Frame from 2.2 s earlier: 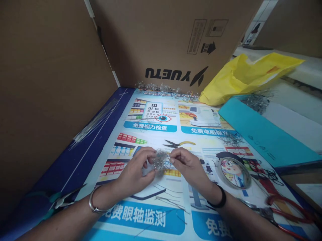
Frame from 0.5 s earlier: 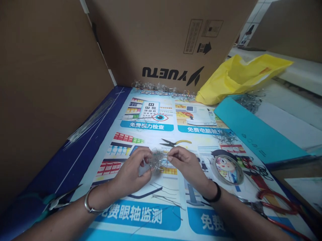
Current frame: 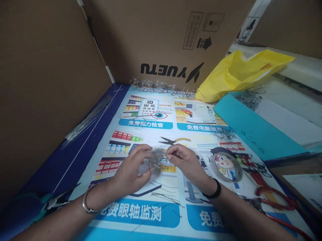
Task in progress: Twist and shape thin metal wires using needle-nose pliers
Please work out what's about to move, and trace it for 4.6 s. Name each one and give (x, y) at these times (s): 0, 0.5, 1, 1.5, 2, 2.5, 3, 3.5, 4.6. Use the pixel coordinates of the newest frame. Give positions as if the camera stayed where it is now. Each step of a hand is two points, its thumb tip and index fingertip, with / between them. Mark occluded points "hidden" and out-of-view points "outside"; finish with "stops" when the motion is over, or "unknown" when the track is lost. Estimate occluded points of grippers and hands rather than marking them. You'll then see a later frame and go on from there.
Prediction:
bent silver wire figure: (157, 159) (157, 159) (155, 162) (155, 167) (154, 169) stops
left hand: (148, 168)/(153, 158) (149, 168)/(153, 159) (147, 170)/(150, 164) (148, 179)/(150, 173) (148, 182)/(150, 178) (148, 184)/(149, 182) (148, 180)/(148, 178) stops
right hand: (167, 155)/(168, 155) (172, 151)/(170, 151) (170, 156)/(167, 153) (168, 159)/(164, 160) (165, 164)/(162, 168) (161, 169)/(162, 174) (163, 168)/(160, 171) (163, 168)/(159, 167) (165, 168)/(166, 172)

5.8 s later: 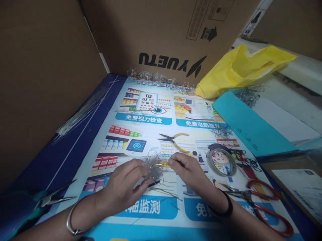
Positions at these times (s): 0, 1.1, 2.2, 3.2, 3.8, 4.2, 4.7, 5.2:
left hand: (147, 178)/(149, 174) (148, 179)/(148, 176) (148, 182)/(149, 181) (148, 183)/(149, 183) (148, 181)/(149, 180) stops
right hand: (170, 160)/(174, 169) (168, 169)/(169, 174) (163, 178)/(159, 177) (164, 176)/(164, 180) (165, 175)/(164, 179) (164, 173)/(162, 176) stops

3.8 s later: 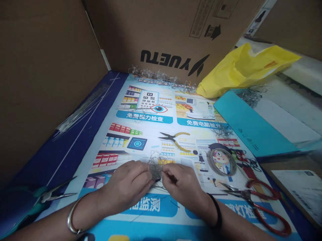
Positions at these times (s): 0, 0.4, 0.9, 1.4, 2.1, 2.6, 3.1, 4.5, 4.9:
left hand: (149, 179)/(150, 179) (149, 179)/(149, 177) (150, 179)/(150, 177) (149, 180)/(150, 178) (149, 181)/(150, 179) (151, 184)/(151, 183) (149, 181)/(150, 178) (149, 186)/(149, 187) (149, 181)/(149, 182)
right hand: (166, 173)/(165, 177) (165, 172)/(163, 174) (166, 171)/(163, 173) (165, 171)/(163, 173) (161, 176)/(155, 168) (154, 185)/(156, 168) (171, 175)/(162, 167) (164, 178)/(161, 169) (170, 171)/(167, 164)

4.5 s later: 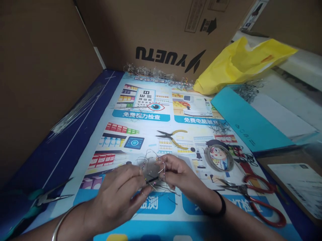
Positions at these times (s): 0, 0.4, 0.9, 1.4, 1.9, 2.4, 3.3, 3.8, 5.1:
bent silver wire figure: (153, 169) (153, 167) (151, 167) (152, 168) (153, 166) (156, 168) stops
left hand: (146, 185)/(145, 186) (146, 180)/(146, 181) (147, 182)/(147, 183) (147, 185)/(147, 184) (146, 180)/(146, 178) (148, 177)/(150, 172) (149, 174)/(151, 172) (149, 176)/(149, 174) (148, 180)/(152, 176)
right hand: (161, 176)/(158, 167) (168, 169)/(164, 162) (159, 174)/(158, 171) (161, 181)/(162, 179) (165, 165)/(165, 165) (165, 165)/(165, 155) (174, 166)/(171, 153) (173, 160)/(170, 153) (174, 164)/(169, 165)

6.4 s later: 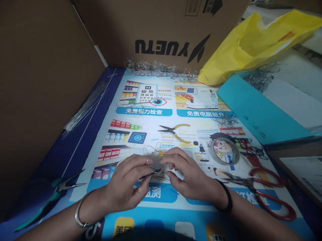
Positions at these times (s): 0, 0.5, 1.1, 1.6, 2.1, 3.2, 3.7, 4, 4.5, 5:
bent silver wire figure: (156, 160) (157, 161) (158, 162) (156, 160) (155, 158) (156, 158) (157, 159) (157, 157) (155, 157) (153, 152)
left hand: (146, 177)/(153, 172) (145, 179)/(153, 176) (147, 180)/(154, 177) (148, 170)/(150, 167) (148, 165)/(150, 161) (148, 168)/(149, 168) (148, 167)/(150, 168) (148, 167)/(149, 168) (146, 165)/(149, 167) (142, 159)/(143, 160)
right hand: (172, 172)/(161, 164) (172, 168)/(162, 167) (171, 168)/(164, 173) (169, 172)/(160, 166) (167, 171)/(163, 170) (169, 170)/(164, 173) (170, 169)/(165, 173) (170, 169)/(164, 173) (171, 169)/(161, 163) (171, 155)/(164, 149)

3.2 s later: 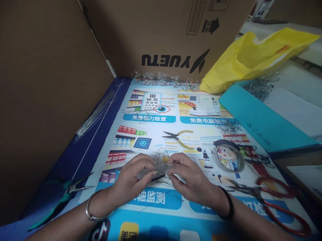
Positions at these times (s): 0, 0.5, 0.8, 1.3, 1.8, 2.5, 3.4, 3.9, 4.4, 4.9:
bent silver wire figure: (160, 163) (161, 164) (161, 163) (160, 162) (157, 157) (134, 131) (141, 129) (147, 131) stops
left hand: (153, 173)/(154, 172) (153, 171)/(155, 172) (153, 171)/(154, 172) (152, 169)/(154, 171) (148, 163)/(149, 164) (124, 134)/(122, 133) (135, 126)/(134, 126) (141, 133)/(141, 133) (134, 133)/(137, 130) (164, 173)/(162, 176)
right hand: (174, 174)/(169, 178) (174, 174)/(169, 178) (174, 174)/(169, 178) (175, 174)/(166, 168) (176, 160)/(169, 154) (182, 150)/(180, 137) (181, 179)/(176, 182) (171, 176)/(170, 179) (180, 176)/(175, 178) (176, 176)/(171, 179)

